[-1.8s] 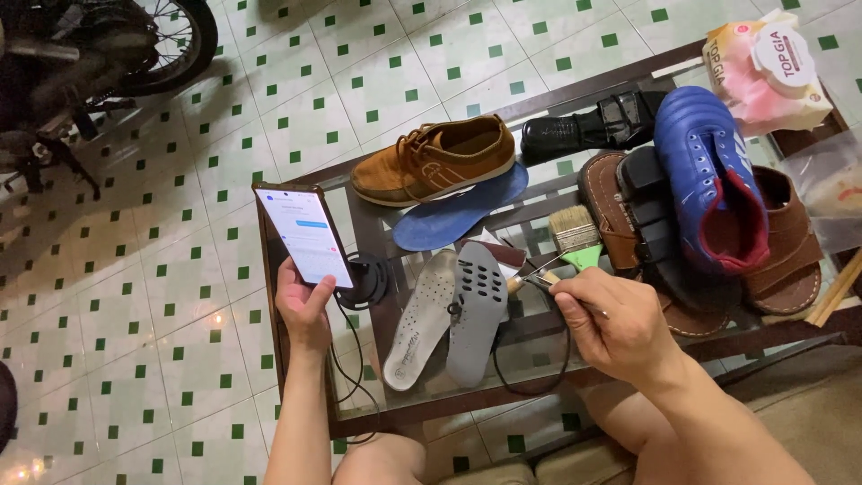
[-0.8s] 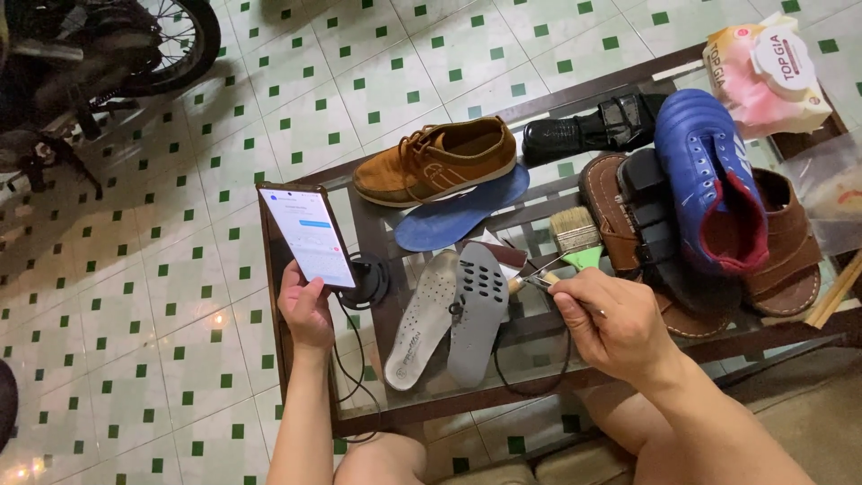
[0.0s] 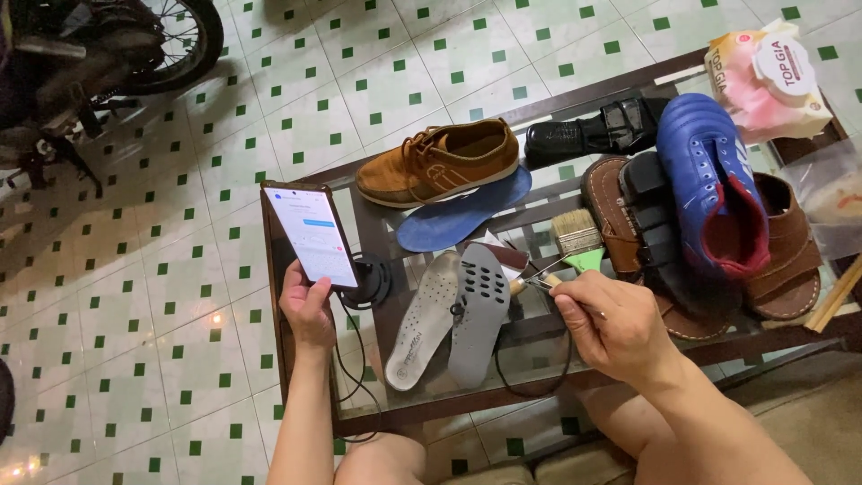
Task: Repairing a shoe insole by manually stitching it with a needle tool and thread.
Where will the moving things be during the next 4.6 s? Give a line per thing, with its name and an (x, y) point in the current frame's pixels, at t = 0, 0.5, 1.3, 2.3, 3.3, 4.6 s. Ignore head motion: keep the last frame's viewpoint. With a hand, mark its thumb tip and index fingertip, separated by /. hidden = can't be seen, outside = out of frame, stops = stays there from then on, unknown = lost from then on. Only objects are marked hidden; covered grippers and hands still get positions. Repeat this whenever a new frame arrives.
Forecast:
left hand: (329, 278)/(313, 254) (301, 269)/(310, 256) (307, 274)/(318, 259) (336, 263)/(318, 253) (350, 277)/(313, 254) (343, 273)/(321, 253)

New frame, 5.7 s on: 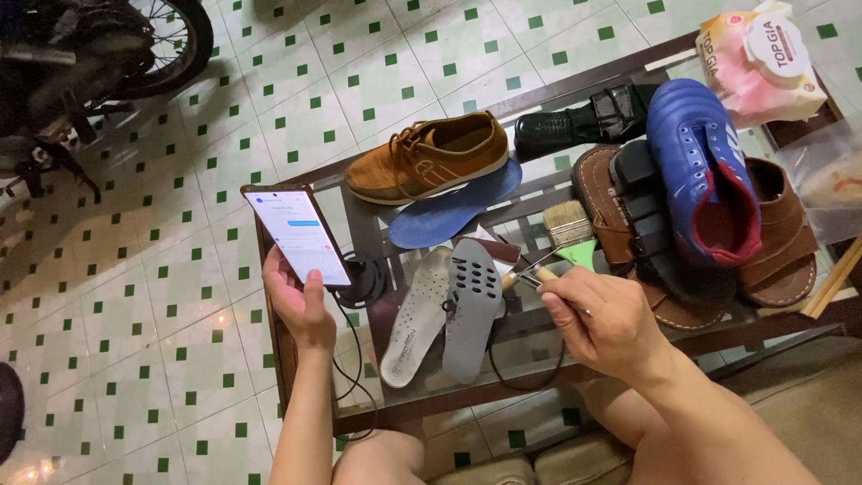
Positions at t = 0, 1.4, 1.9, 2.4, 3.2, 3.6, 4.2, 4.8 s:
left hand: (321, 274)/(281, 245) (318, 289)/(273, 256) (323, 284)/(281, 255) (301, 276)/(289, 251) (326, 258)/(304, 250) (311, 272)/(302, 251) (321, 273)/(301, 254) (313, 277)/(301, 254)

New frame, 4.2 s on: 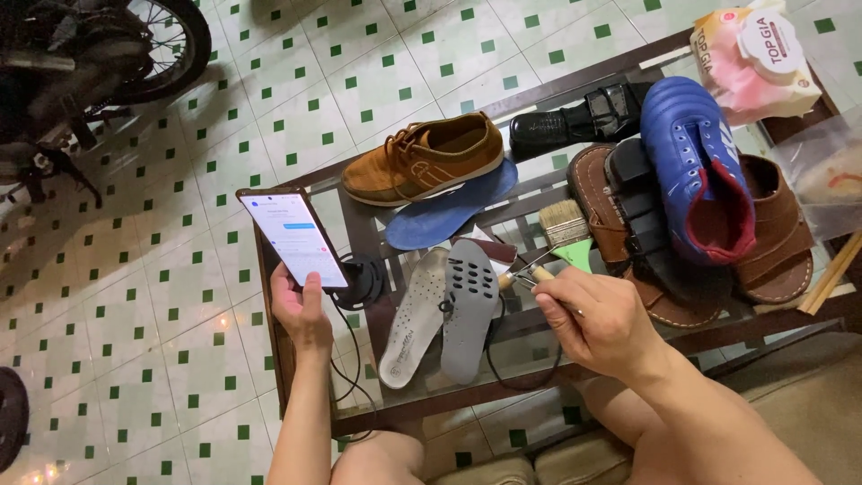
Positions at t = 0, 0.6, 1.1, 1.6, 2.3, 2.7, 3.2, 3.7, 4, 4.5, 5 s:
left hand: (317, 275)/(298, 257) (310, 279)/(298, 257) (315, 273)/(301, 250) (322, 280)/(289, 252) (293, 280)/(296, 258) (285, 266)/(301, 255) (315, 257)/(279, 242) (359, 263)/(276, 245) (364, 272)/(275, 233) (328, 241)/(260, 206) (278, 273)/(240, 256)

